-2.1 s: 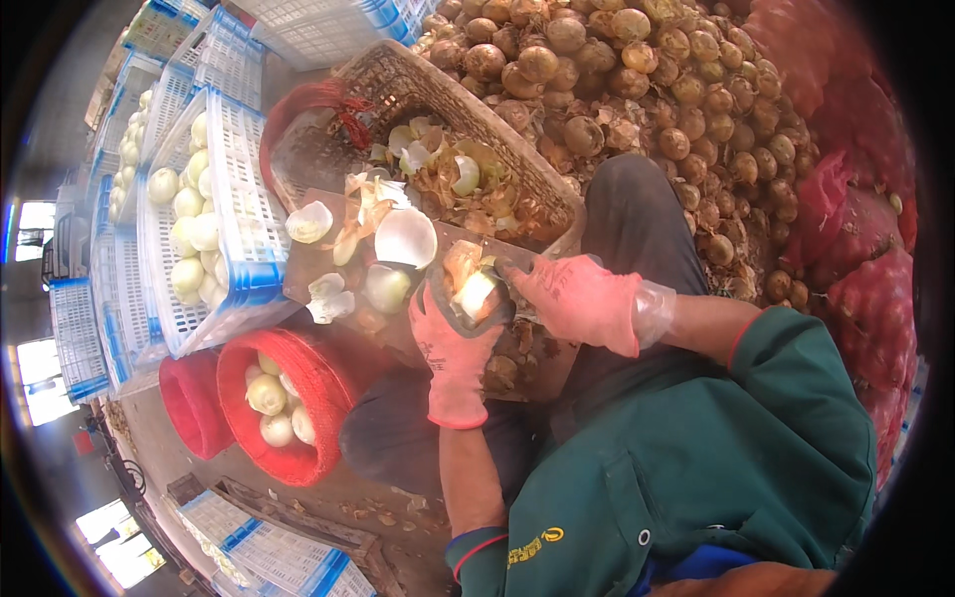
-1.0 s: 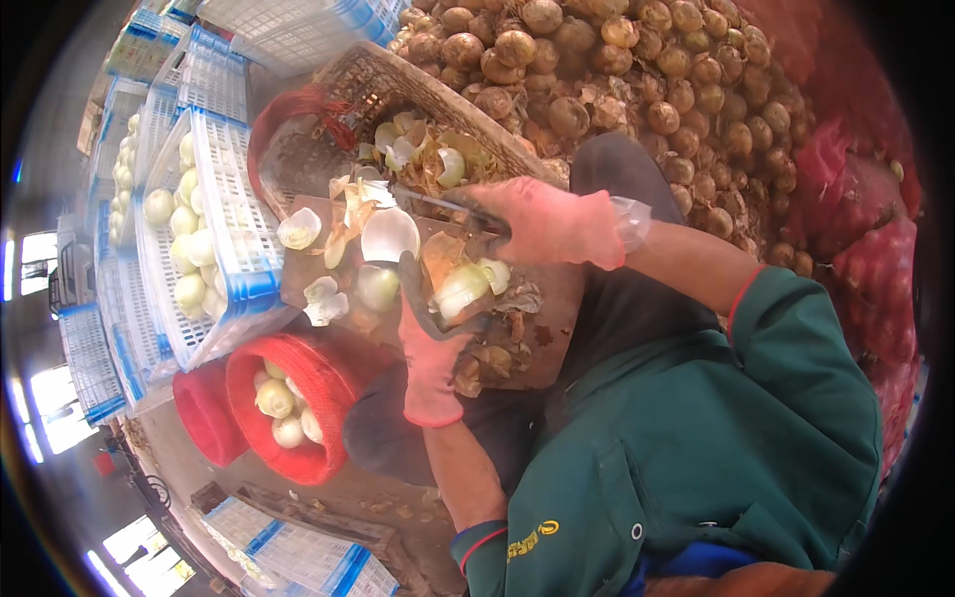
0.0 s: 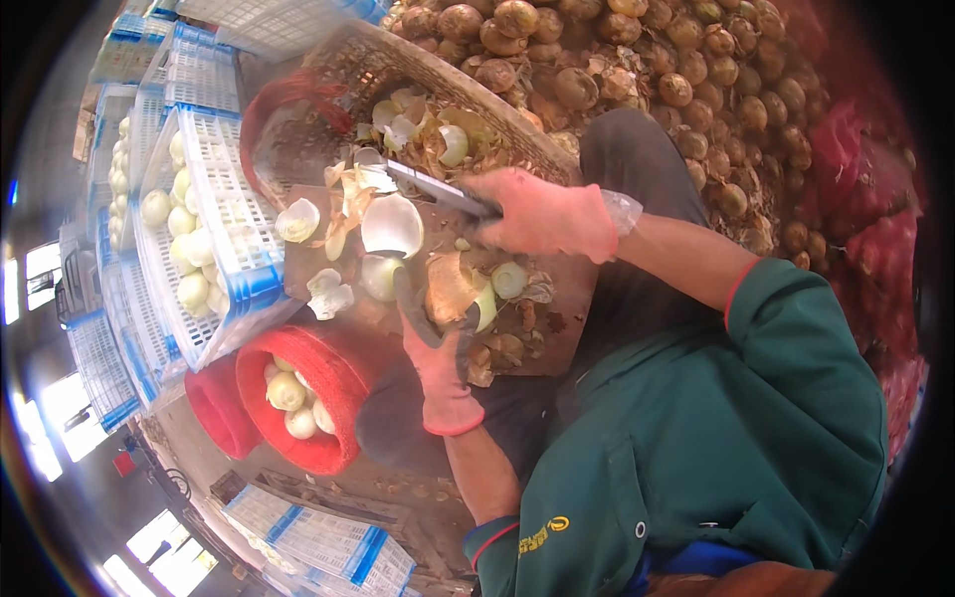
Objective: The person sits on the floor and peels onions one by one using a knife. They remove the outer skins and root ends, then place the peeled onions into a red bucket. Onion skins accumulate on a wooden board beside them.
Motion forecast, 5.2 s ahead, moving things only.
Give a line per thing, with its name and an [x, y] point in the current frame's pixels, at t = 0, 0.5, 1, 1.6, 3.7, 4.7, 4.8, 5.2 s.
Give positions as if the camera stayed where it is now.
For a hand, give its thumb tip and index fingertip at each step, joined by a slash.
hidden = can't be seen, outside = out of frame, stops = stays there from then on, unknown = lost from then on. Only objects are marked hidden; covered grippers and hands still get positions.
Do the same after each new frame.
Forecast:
knife: [445, 193] [443, 246] [434, 250] [426, 239] [507, 287] [558, 291] [548, 293] [510, 297]
large onion: [454, 291] [449, 291] [450, 291] [450, 289] [474, 300] [477, 297] [473, 299] [458, 301]
left hand: [472, 306]/[396, 273] [470, 309]/[399, 271] [464, 306]/[402, 267] [473, 300]/[395, 268] [507, 304]/[414, 273] [515, 299]/[411, 269] [508, 305]/[413, 268] [497, 313]/[407, 268]
right hand: [481, 236]/[461, 218] [475, 272]/[445, 246] [479, 292]/[456, 256] [465, 271]/[453, 235] [585, 276]/[575, 267] [614, 293]/[605, 288] [605, 287]/[598, 282] [587, 287]/[594, 289]

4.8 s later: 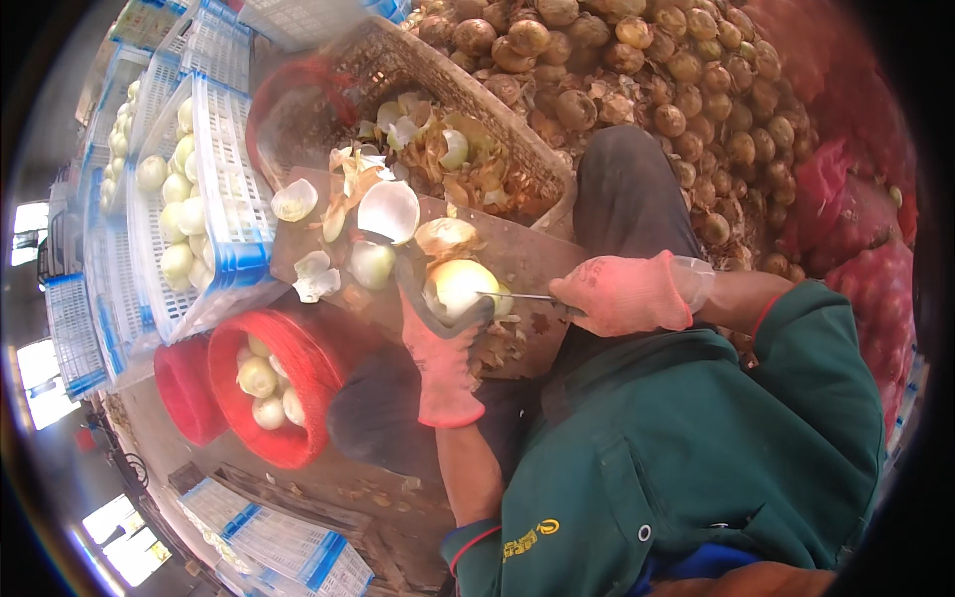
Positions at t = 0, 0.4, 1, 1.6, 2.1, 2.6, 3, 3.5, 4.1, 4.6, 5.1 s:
knife: [534, 297] [498, 296] [512, 292] [508, 275] [486, 265] [495, 274] [495, 265] [501, 212] [500, 271] [488, 248] [535, 194]
large onion: [463, 291] [448, 292] [440, 288] [446, 277] [451, 276] [454, 290] [459, 292] [452, 306] [456, 295] [466, 299] [459, 304]
left hand: [498, 298]/[405, 257] [485, 307]/[400, 255] [464, 295]/[386, 263] [481, 284]/[391, 257] [486, 286]/[394, 253] [462, 290]/[395, 271] [471, 292]/[399, 270] [458, 315]/[398, 287] [462, 297]/[391, 279] [494, 309]/[400, 271] [484, 311]/[396, 282]
right hand: [591, 295]/[584, 289] [574, 292]/[580, 293] [567, 320]/[538, 283] [596, 326]/[537, 269] [530, 294]/[495, 245] [536, 320]/[498, 269] [547, 289]/[501, 256] [539, 235]/[506, 214] [559, 303]/[516, 271] [517, 254]/[488, 247] [580, 219]/[542, 215]

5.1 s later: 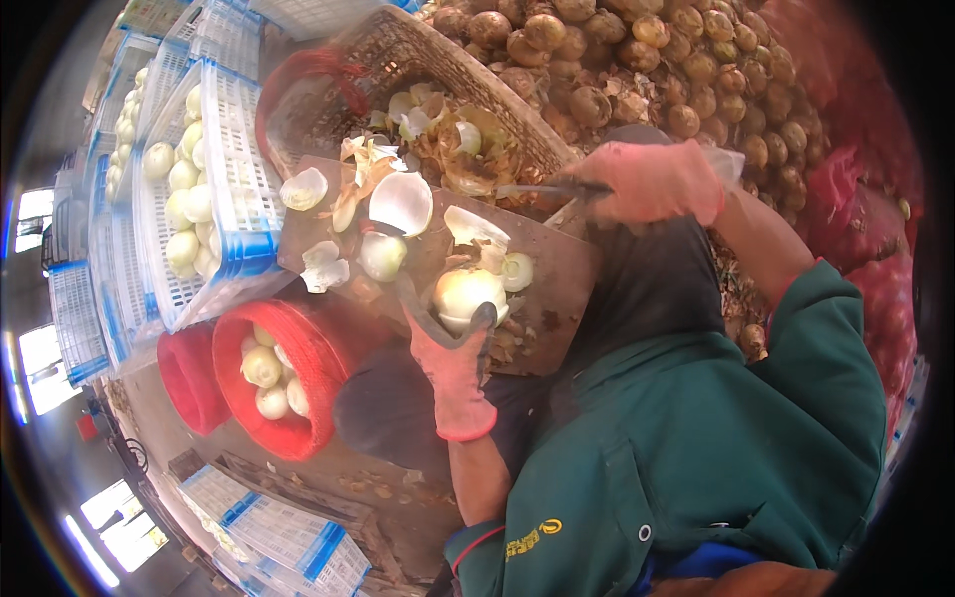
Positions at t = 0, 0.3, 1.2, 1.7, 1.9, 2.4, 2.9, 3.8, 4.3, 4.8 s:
knife: [552, 190] [516, 282] [536, 273] [507, 264] [497, 257] [510, 214] [493, 264] [490, 298] [495, 263] [491, 270]
large onion: [470, 298] [476, 294] [470, 282] [469, 279] [470, 281] [474, 285] [473, 286] [459, 297] stops
left hand: [496, 306]/[406, 274] [507, 303]/[419, 264] [488, 291]/[406, 256] [489, 284]/[409, 250] [492, 283]/[408, 248] [504, 298]/[414, 259] [507, 299]/[411, 254] [453, 305]/[428, 284] [455, 307]/[426, 288] [472, 316]/[419, 293]
right hand: [597, 217]/[558, 211] [562, 287]/[535, 277] [595, 300]/[569, 272] [583, 293]/[537, 254] [561, 278]/[509, 245] [552, 241]/[527, 219] [582, 263]/[507, 245] [555, 312]/[516, 279] [566, 296]/[518, 256] [549, 286]/[530, 264]

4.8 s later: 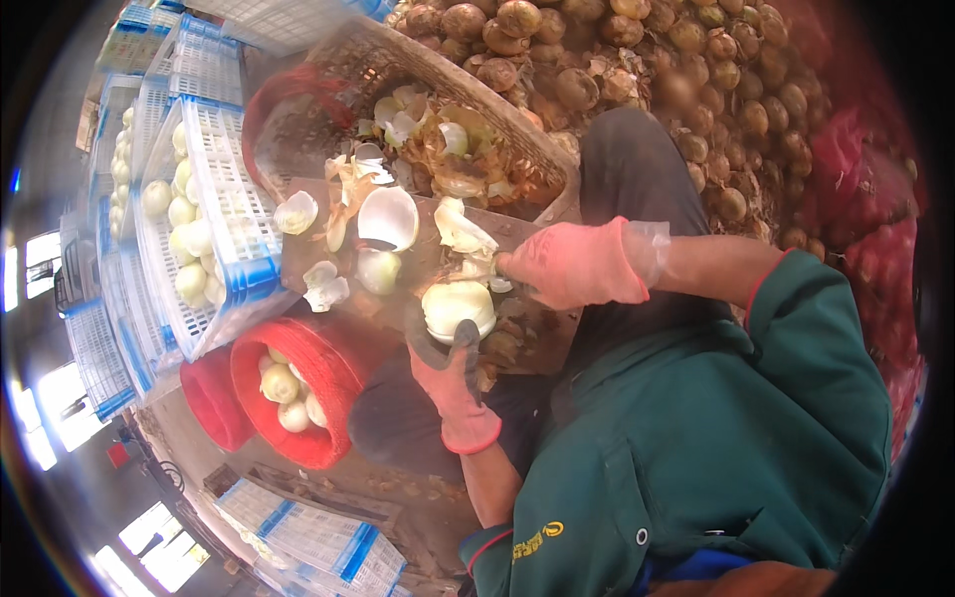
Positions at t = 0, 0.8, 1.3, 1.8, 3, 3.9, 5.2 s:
knife: [485, 275] [487, 264] [488, 271] [488, 274] [487, 286] [491, 283] [517, 298]
left hand: [469, 323]/[418, 303] [468, 323]/[414, 298] [468, 321]/[415, 296] [470, 319]/[415, 299] [458, 323]/[412, 307] [473, 324]/[417, 306] [435, 329]/[399, 299]
right hand: [545, 285]/[524, 264] [546, 276]/[507, 257] [533, 282]/[514, 282] [540, 289]/[527, 282] [549, 302]/[533, 280] [556, 280]/[564, 278] [550, 296]/[546, 293]

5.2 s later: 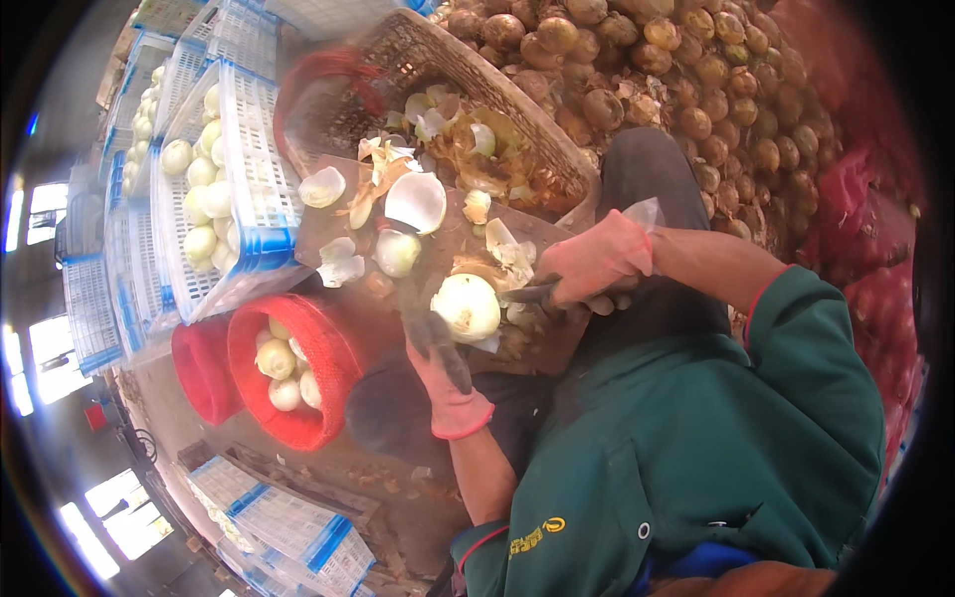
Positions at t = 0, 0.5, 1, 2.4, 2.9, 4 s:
knife: [530, 294] [544, 260] [404, 228] [718, 124] hidden [703, 270]
large onion: [466, 307] [452, 242] [315, 207] hidden hidden hidden
left hand: [450, 312]/[416, 281] [431, 263]/[406, 237] [469, 268]/[415, 245] [498, 277]/[465, 239] [789, 305]/[845, 228] [715, 167]/[715, 100]
right hand: [562, 295]/[558, 293] [580, 293]/[565, 292] [422, 260]/[421, 255] [701, 144]/[695, 160] [691, 283]/[692, 285] [692, 276]/[690, 273]

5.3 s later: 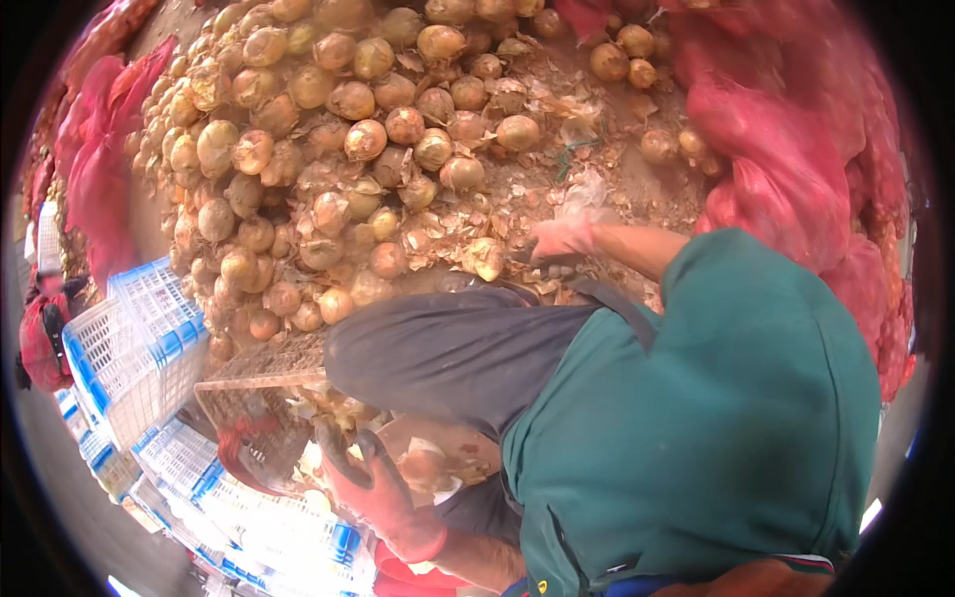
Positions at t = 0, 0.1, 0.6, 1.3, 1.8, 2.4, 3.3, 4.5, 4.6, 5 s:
knife: [518, 255] [522, 243] [381, 385] [440, 480] [435, 463] [311, 446] [370, 516] [347, 479] [370, 470] [415, 464]
brown unpeeled onion: [483, 258] [483, 258] [308, 435] [450, 505] [435, 529] [421, 530] [403, 516] [400, 484] stops
pile of onion peels: [329, 484] [329, 484] [329, 484] [329, 484] [329, 484] [301, 474] [302, 437] stops
left hand: [361, 437]/[324, 422] [365, 438]/[327, 424] [383, 475]/[332, 478] [481, 494]/[427, 499] [444, 540]/[412, 525] [428, 543]/[408, 528] [405, 531]/[388, 507] [414, 475]/[379, 496] [411, 476]/[376, 496] [414, 470]/[382, 488]
right hand: [542, 262]/[536, 266] [536, 246]/[528, 250] [424, 387]/[405, 382] [448, 457]/[449, 464] [438, 452]/[442, 449] [330, 446]/[330, 440] [407, 519]/[371, 510] [375, 483]/[366, 474] [393, 470]/[380, 461] [444, 463]/[418, 451]

